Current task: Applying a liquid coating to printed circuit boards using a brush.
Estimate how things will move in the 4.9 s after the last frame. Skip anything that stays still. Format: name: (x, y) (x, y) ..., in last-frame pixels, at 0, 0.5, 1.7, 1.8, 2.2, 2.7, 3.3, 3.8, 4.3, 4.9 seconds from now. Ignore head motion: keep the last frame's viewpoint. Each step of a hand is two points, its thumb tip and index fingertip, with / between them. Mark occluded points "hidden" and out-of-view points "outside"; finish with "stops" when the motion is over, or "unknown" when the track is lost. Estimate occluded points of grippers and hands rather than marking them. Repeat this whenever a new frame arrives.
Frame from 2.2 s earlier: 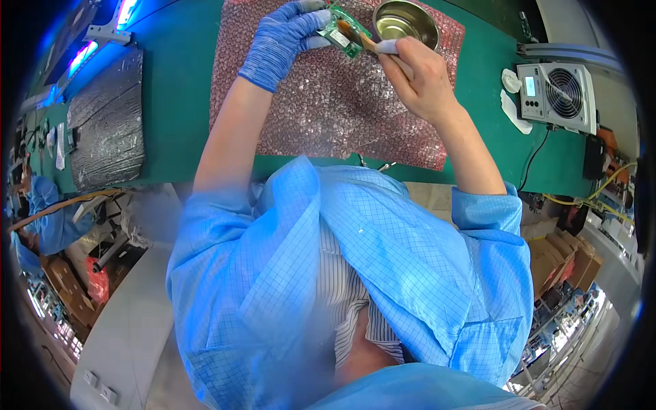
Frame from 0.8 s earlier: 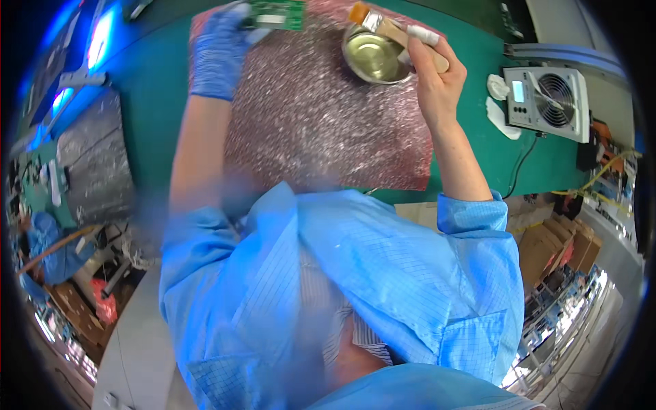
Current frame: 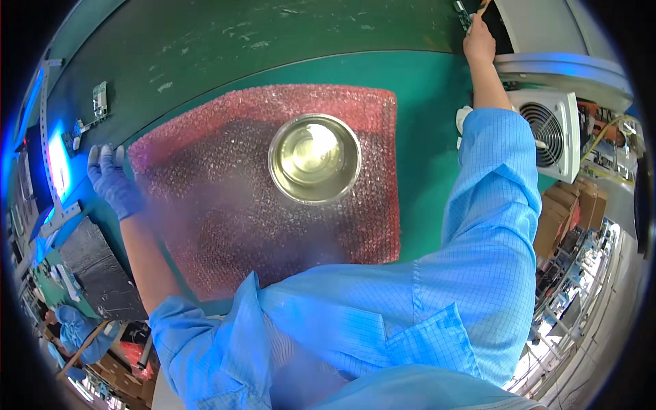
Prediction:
wooden-handled brush: (481, 10) outside (364, 147) (380, 147) (402, 155) (292, 224) (302, 235) (300, 246) (309, 229) (295, 219)
green circuit board: (463, 16) outside (214, 212) (214, 205) (243, 203) (267, 225) (253, 201) (250, 208) (253, 216) (236, 203)
left hand: (106, 149)/(100, 147) (232, 116)/(220, 97) (181, 217)/(184, 202) (179, 216)/(182, 195) (208, 216)/(204, 180) (228, 223)/(238, 183) (215, 199)/(219, 172) (217, 209)/(219, 179) (214, 218)/(220, 186) (201, 212)/(200, 194)
right hand: (470, 29)/(472, 16) (379, 3)/outside (375, 137)/(374, 136) (394, 138)/(391, 135) (440, 154)/(428, 141) (320, 233)/(306, 207) (320, 243)/(312, 223) (313, 253)/(307, 236) (332, 232)/(320, 212) (312, 226)/(308, 209)

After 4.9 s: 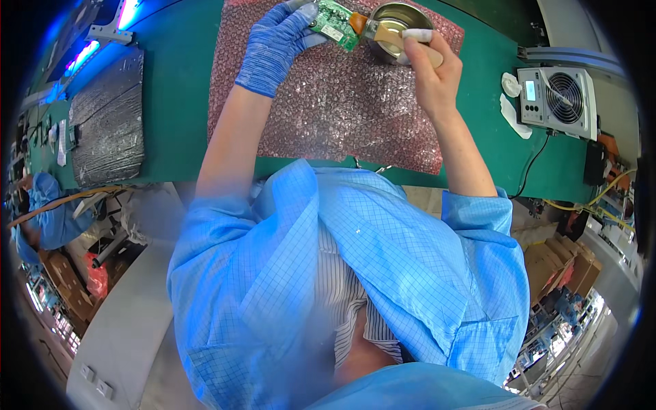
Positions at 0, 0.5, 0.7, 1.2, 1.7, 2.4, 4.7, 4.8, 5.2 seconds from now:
wooden-handled brush: (393, 38) (382, 43) (383, 46) (419, 12) (510, 19) (527, 23) (462, 40) (450, 36) (383, 34)
green circuit board: (336, 25) (331, 15) (327, 13) outside outside outside hidden hidden hidden
green circuit board: hidden hidden hidden hidden (536, 22) (531, 25) (338, 43) (338, 46) (340, 61)
left hand: (309, 10)/(313, 2) (296, 4)/outside (293, 3)/outside outside outside outside (301, 21)/(308, 15) (306, 22)/(315, 16) (323, 25)/(335, 20)
right hand: (408, 41)/(404, 37) (397, 41)/(392, 40) (395, 46)/(390, 45) (435, 17)/(428, 13) (502, 22)/(508, 23) (517, 26)/(522, 24) (485, 41)/(477, 39) (475, 39)/(467, 34) (406, 38)/(397, 26)

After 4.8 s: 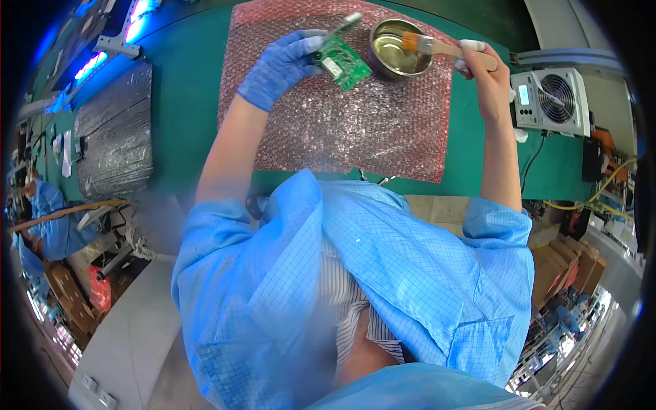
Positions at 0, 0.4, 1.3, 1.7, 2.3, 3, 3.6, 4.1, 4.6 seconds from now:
wooden-handled brush: (446, 49) (386, 51) (375, 79) (374, 81) (384, 72) (383, 50) (414, 53) (431, 63) (437, 64)
green circuit board: (343, 64) (346, 77) (335, 64) (335, 66) (330, 54) (323, 36) outside outside hidden
left hand: (312, 40)/(320, 34) (329, 44)/(339, 38) (319, 44)/(324, 35) (321, 46)/(326, 37) (302, 40)/(310, 29) (295, 34)/(292, 20) outside (207, 9)/(206, 6) (222, 32)/(219, 13)
right hand: (469, 51)/(461, 47) (406, 55)/(397, 43) (384, 78)/(382, 69) (387, 75)/(382, 69) (395, 70)/(389, 67) (403, 48)/(396, 47) (433, 56)/(429, 53) (452, 60)/(445, 62) (491, 76)/(482, 69)

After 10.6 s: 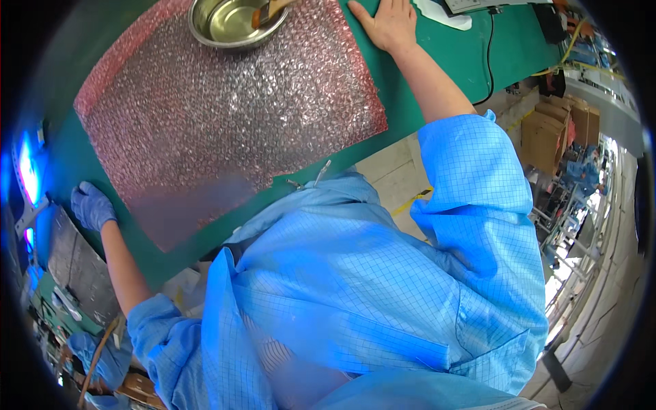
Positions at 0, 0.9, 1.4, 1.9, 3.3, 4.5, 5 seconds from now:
left hand: (83, 181)/(75, 188) (83, 183)/(77, 188) (82, 183)/(78, 188) (82, 182)/(79, 190) (84, 177)/(74, 192) (84, 178)/(75, 193) (91, 168)/(79, 181)

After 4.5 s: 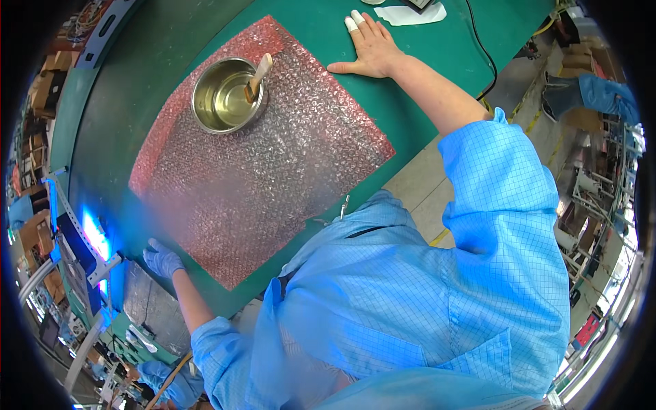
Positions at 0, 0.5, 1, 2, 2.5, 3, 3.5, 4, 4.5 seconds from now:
left hand: (151, 240)/(145, 251) (156, 231)/(147, 241) (171, 233)/(150, 247) unknown

